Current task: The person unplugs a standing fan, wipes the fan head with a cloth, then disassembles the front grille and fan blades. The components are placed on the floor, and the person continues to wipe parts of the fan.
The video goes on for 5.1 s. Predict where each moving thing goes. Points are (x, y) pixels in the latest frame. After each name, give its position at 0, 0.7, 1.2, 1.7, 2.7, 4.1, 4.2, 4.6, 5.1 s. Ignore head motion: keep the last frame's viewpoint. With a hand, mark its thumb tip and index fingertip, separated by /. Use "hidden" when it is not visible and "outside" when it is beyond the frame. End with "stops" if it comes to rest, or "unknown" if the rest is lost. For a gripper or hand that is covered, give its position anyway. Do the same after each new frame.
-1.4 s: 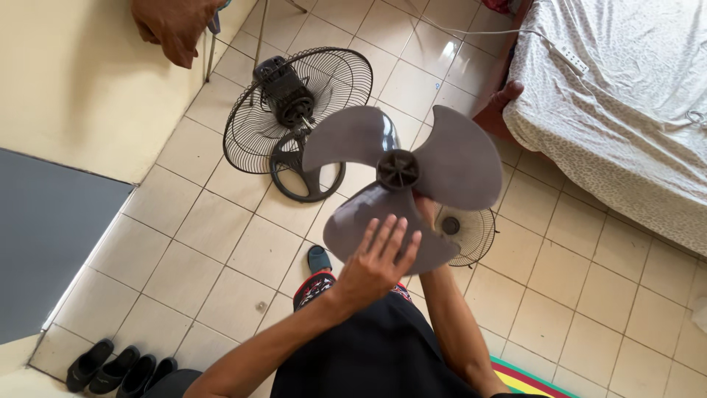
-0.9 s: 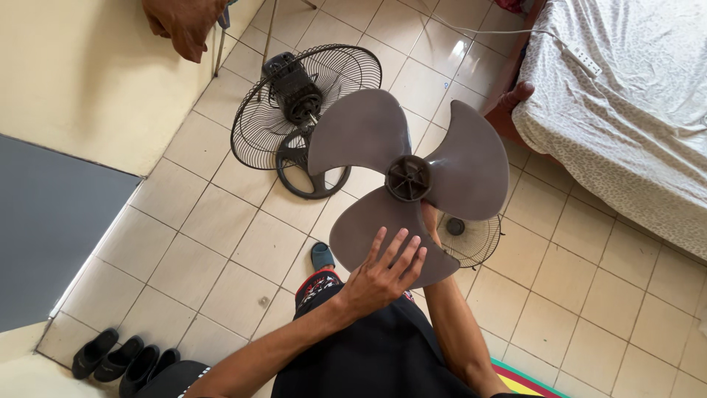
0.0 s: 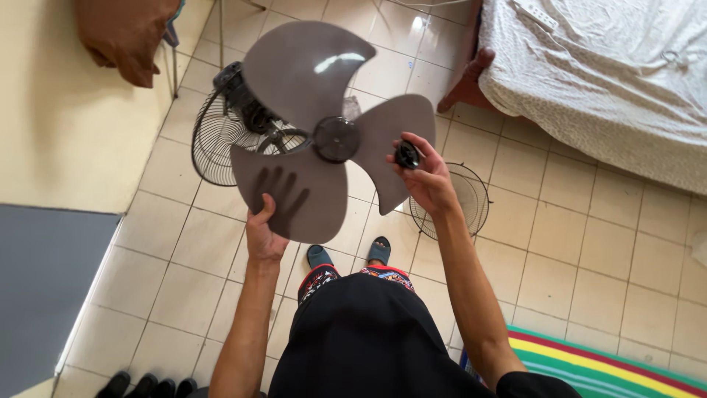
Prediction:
grey three-blade fan propeller: (336, 139) (351, 164) (363, 167) (374, 175) (360, 184) stops
small black blade cap: (407, 155) (423, 179) (458, 220) (446, 220) hidden (417, 207) stops
grey-brown cloth: (350, 107) (350, 107) (350, 107) (350, 107) (350, 107) (335, 133) (339, 136) (357, 152) (372, 175)
left hand: (269, 194)/(270, 174) (285, 199)/(291, 184) (297, 190)/(300, 176) (329, 197)/(331, 193) (331, 194)/(334, 192) (322, 199)/(322, 203) (322, 200)/(321, 203) (325, 197)/(319, 199) (343, 193)/(333, 177)
right hand: (408, 174)/(406, 137) (444, 179)/(417, 188) (463, 222)/(456, 218) (443, 216)/(445, 219) (407, 175)/(409, 171) (344, 132)/(347, 130) (349, 133)/(350, 131) (372, 129)/(376, 128) (374, 145)/(373, 146)

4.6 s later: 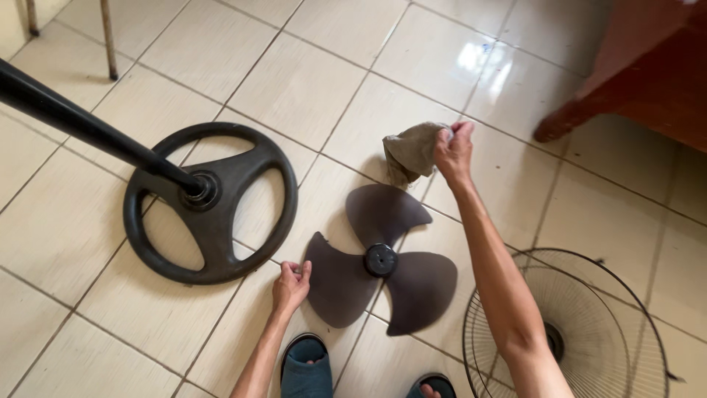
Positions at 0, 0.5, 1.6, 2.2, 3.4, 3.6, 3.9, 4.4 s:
grey-brown cloth: (413, 153) (481, 215) (304, 388) outside hidden hidden hidden hidden
left hand: (308, 262)/(295, 264) (342, 272)/(326, 221) (271, 310)/(273, 287) (172, 327)/(196, 302) unknown
right hand: (443, 128)/(452, 127) (476, 136)/(469, 143) (428, 308)/(423, 283) (410, 350)/(399, 297) unknown

